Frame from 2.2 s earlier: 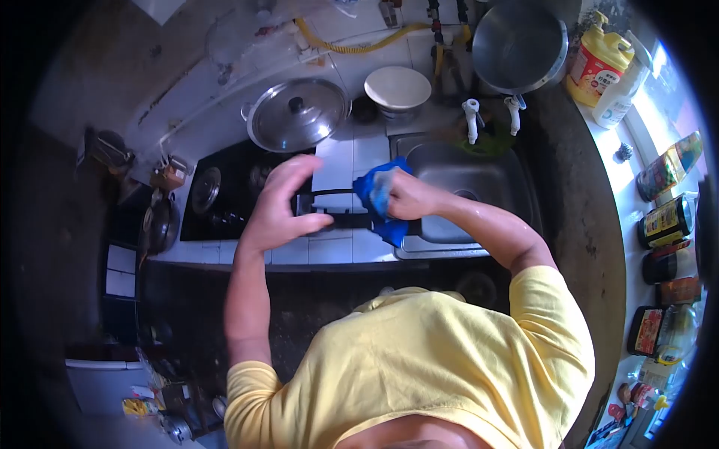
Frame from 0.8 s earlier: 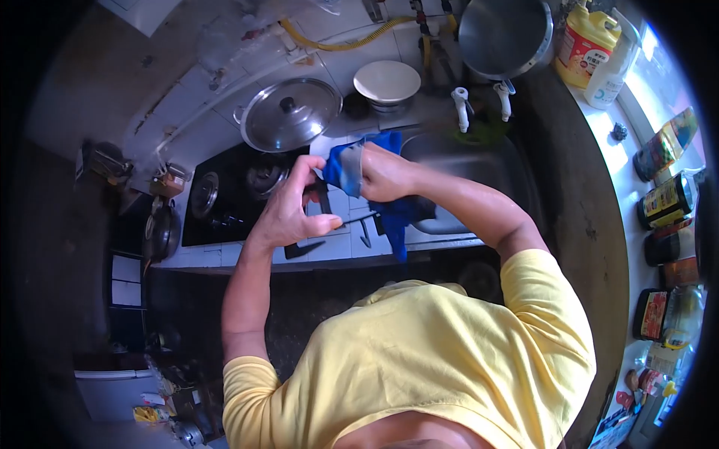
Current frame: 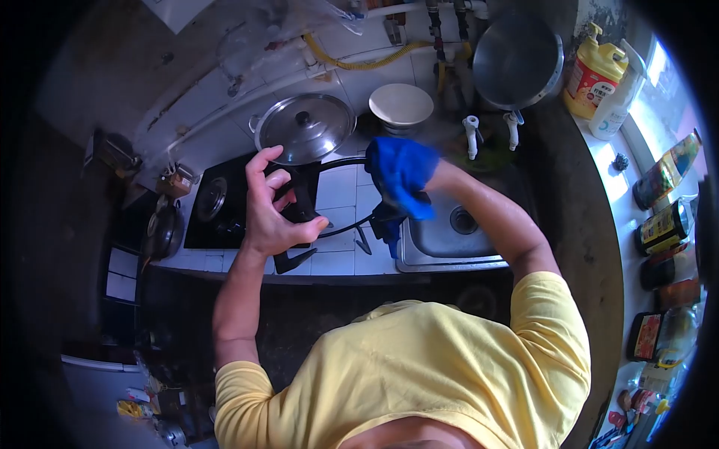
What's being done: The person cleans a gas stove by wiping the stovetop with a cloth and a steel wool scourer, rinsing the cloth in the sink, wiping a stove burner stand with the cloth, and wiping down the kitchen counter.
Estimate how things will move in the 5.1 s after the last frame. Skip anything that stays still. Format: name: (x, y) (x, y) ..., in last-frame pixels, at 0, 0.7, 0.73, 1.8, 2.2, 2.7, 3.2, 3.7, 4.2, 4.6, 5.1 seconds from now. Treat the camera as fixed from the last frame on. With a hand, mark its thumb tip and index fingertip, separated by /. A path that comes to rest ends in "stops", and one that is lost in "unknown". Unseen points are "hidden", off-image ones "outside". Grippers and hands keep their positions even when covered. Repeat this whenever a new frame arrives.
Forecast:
black metal burner stand: (339, 204) (318, 198) (320, 199) (324, 177) (327, 152) (343, 113) (300, 163) (196, 235) (182, 253) (199, 220) (211, 201)
blue cleaning cloth: (400, 175) (405, 206) (398, 211) (385, 157) (368, 215) (393, 202) (365, 186) (208, 270) (221, 296) (225, 253) (226, 236)
left hand: (321, 220)/(280, 147) (276, 221)/(217, 158) (279, 221)/(222, 157) (225, 176)/(240, 161) (242, 174)/(273, 170) (236, 198)/(263, 169) (300, 251)/(295, 242) (196, 285)/(202, 281) (176, 269)/(179, 271) (193, 217)/(200, 220) (203, 193)/(211, 200)
right hand: (385, 189)/(379, 179) (377, 180)/(373, 172) (376, 180)/(375, 174) (373, 133)/(365, 139) (392, 170)/(366, 191) (404, 158)/(403, 154) (342, 138)/(339, 155) (197, 270)/(206, 279) (210, 283)/(213, 289) (221, 246)/(220, 251) (229, 222)/(224, 225)

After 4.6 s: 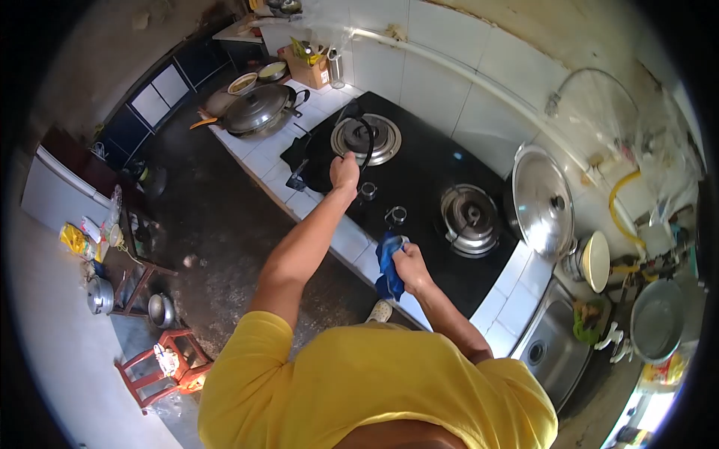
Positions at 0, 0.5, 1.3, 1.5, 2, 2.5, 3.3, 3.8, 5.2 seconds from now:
black metal burner stand: (335, 148) (359, 135) (361, 133) (364, 135) stops
blue cleaning cloth: (390, 265) (403, 241) (402, 235) (398, 229) (392, 223) (394, 229) (398, 180) (470, 282) (533, 345)
left hand: (350, 152)/(351, 162) (376, 130)/(373, 144) (346, 152)/(345, 141) (349, 155)/(345, 152) (374, 159)/(369, 156) (386, 155)/(379, 153) (331, 161)/(330, 162) (356, 216)/(354, 219) (403, 310)/(399, 312)
right hand: (390, 250)/(383, 255) (418, 227)/(411, 227) (422, 221)/(414, 224) (416, 217)/(409, 216) (412, 212)/(405, 210) (415, 218)/(410, 214) (401, 194)/(402, 191) (483, 299)/(486, 297) (525, 338)/(535, 334)

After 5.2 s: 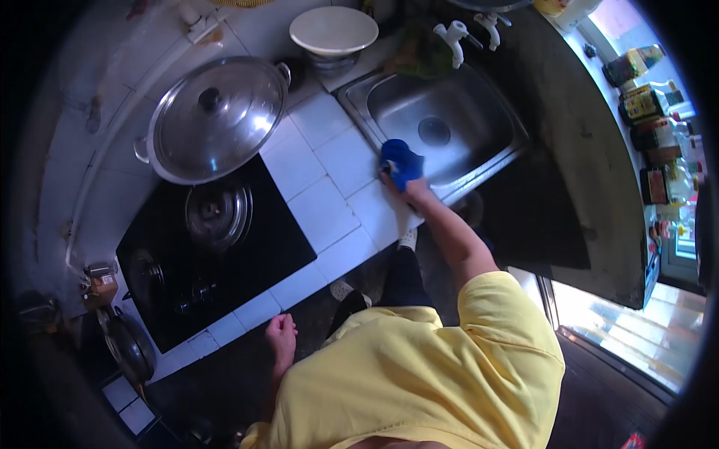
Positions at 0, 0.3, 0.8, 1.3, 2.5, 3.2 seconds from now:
blue cleaning cloth: (400, 163) (354, 98) (437, 187) (517, 125) hidden hidden
left hand: (291, 313)/(293, 317) (330, 319)/(331, 323) (365, 270)/(366, 275) (388, 251)/(389, 257) (324, 412)/(329, 411) (281, 432)/(282, 432)
right hand: (385, 172)/(386, 156) (341, 119)/(343, 108) (420, 204)/(423, 193) (514, 130)/(508, 132) (184, 321)/(189, 312) (121, 370)/(123, 371)

